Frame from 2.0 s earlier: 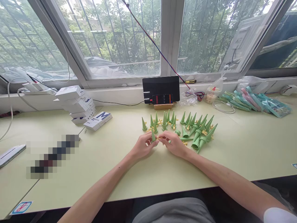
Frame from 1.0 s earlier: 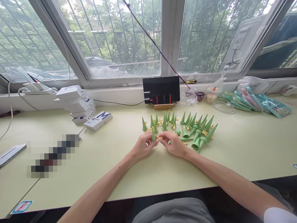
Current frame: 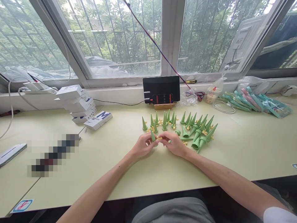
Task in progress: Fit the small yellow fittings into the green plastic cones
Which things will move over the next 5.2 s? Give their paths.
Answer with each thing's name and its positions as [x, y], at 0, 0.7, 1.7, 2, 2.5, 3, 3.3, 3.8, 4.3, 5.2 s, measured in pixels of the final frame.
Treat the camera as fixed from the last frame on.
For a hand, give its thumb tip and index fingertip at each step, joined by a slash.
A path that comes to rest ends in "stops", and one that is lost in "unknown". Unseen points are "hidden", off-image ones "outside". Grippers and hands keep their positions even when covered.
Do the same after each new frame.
right hand: [159, 140]/[158, 140] [159, 139]/[159, 142] [159, 139]/[163, 145] [160, 139]/[167, 146] [159, 139]/[160, 143] [160, 140]/[160, 141] [160, 138]/[162, 144] [160, 140]/[159, 141] [160, 138]/[162, 144] [160, 140]/[159, 142]

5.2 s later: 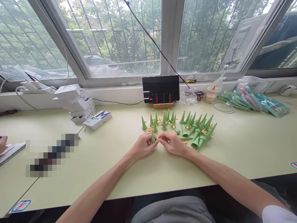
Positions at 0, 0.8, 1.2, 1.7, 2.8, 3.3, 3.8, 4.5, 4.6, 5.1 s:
right hand: [159, 140]/[159, 142] [159, 139]/[159, 142] [160, 139]/[161, 143] [160, 140]/[158, 140] [160, 140]/[160, 144] [159, 139]/[159, 143] [160, 140]/[159, 143] [160, 140]/[159, 144] [160, 140]/[158, 144] [160, 138]/[166, 145]

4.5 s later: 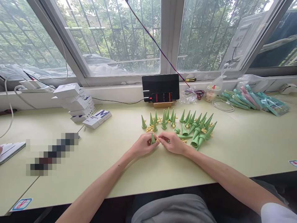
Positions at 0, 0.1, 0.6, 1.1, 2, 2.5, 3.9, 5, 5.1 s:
left hand: [159, 142]/[158, 144] [159, 142]/[158, 144] [159, 141]/[158, 143] [157, 138]/[158, 138] stops
right hand: [159, 139]/[158, 143] [159, 139]/[158, 143] [160, 137]/[166, 144] [160, 136]/[158, 138] [160, 136]/[158, 138] [160, 135]/[162, 142] [160, 136]/[161, 140] [159, 138]/[160, 143] [160, 138]/[160, 143]

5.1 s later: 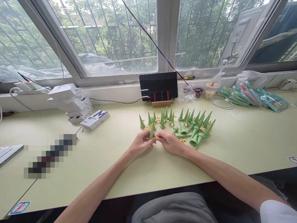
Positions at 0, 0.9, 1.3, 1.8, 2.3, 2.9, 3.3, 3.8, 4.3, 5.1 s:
left hand: [157, 138]/[156, 139] [157, 138]/[156, 138] [157, 139]/[157, 138] [157, 139]/[157, 139] [157, 139]/[157, 139] [157, 139]/[156, 140] [157, 140]/[156, 141] [155, 140]/[153, 144] stops

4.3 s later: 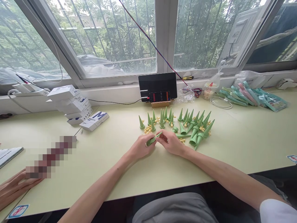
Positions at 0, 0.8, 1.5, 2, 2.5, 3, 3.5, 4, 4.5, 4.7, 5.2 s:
green plastic cone: [153, 140] [153, 140] [152, 139] [151, 135] [150, 137] [150, 138] [150, 138] [151, 136] [152, 133] [152, 136] [154, 137]
small yellow fitting: hidden hidden hidden hidden hidden hidden [151, 146] [151, 143] [152, 138] [152, 142] [154, 143]
left hand: [154, 142]/[154, 144] [155, 142]/[154, 145] [155, 140]/[155, 142] [155, 137]/[154, 136] [156, 138]/[154, 137] [156, 138]/[156, 136] [156, 137]/[156, 136] [154, 134]/[154, 134] [150, 130]/[149, 130] [150, 130]/[149, 131] [151, 131]/[150, 134]
right hand: [157, 139]/[156, 138] [157, 138]/[157, 138] [158, 136]/[159, 137] [159, 133]/[161, 137] [158, 135]/[158, 138] [158, 136]/[156, 139] [157, 138]/[156, 140] [157, 138]/[158, 141] [159, 136]/[162, 140] [159, 138]/[163, 142] [160, 139]/[163, 142]

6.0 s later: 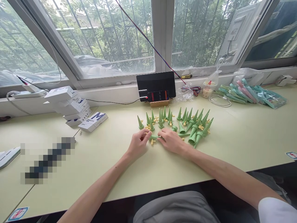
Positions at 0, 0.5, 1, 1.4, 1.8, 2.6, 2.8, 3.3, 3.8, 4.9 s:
green plastic cone: [154, 138] [154, 138] [155, 138] [155, 139] [153, 139] [154, 140] [153, 140] [151, 136] [151, 135] [156, 133]
left hand: [151, 133]/[150, 137] [152, 134]/[150, 139] [152, 134]/[150, 140] [152, 135]/[149, 142] [151, 136]/[147, 143] [152, 137]/[147, 144] [152, 137]/[147, 145] [146, 131]/[147, 132] [148, 132]/[148, 134] [149, 134]/[149, 136]
right hand: [158, 138]/[160, 139] [159, 138]/[159, 138] [159, 137]/[159, 139] [159, 137]/[159, 139] [153, 148]/[158, 148] [154, 158]/[157, 153] [152, 161]/[157, 156] [153, 147]/[151, 142] [158, 141]/[152, 143] [161, 133]/[159, 132]

